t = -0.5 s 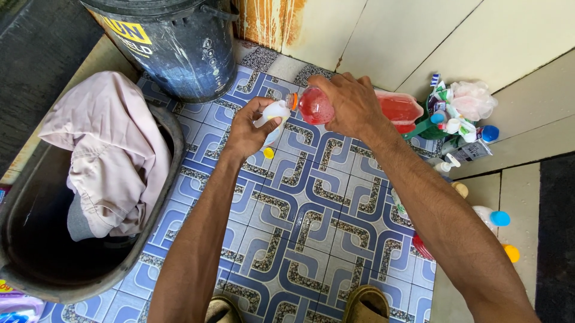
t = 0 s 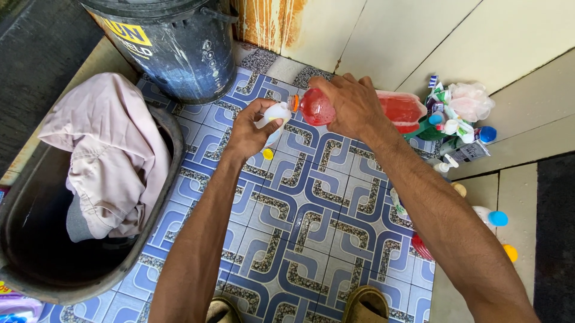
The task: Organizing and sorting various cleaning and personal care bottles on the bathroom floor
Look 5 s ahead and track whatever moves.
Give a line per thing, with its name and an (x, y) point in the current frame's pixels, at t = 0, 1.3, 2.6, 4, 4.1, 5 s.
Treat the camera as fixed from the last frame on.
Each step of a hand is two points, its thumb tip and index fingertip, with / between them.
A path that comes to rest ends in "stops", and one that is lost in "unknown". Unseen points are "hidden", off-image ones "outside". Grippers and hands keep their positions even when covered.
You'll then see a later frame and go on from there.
small white plastic bottle: (274, 121) (339, 36) (345, 59) (346, 75) (339, 81) (312, 115)
clear bottle of red liquid: (349, 108) (407, 84) (441, 97) (394, 99) (390, 104) (363, 119)
left hand: (283, 122)/(279, 107) outside (358, 33)/(352, 13) (354, 76)/(351, 52) (345, 82)/(343, 61) (318, 113)/(313, 101)
right hand: (331, 131)/(313, 85) (396, 71)/(438, 12) (442, 76)/(490, 32) (374, 97)/(404, 41) (369, 105)/(398, 50) (354, 139)/(358, 94)

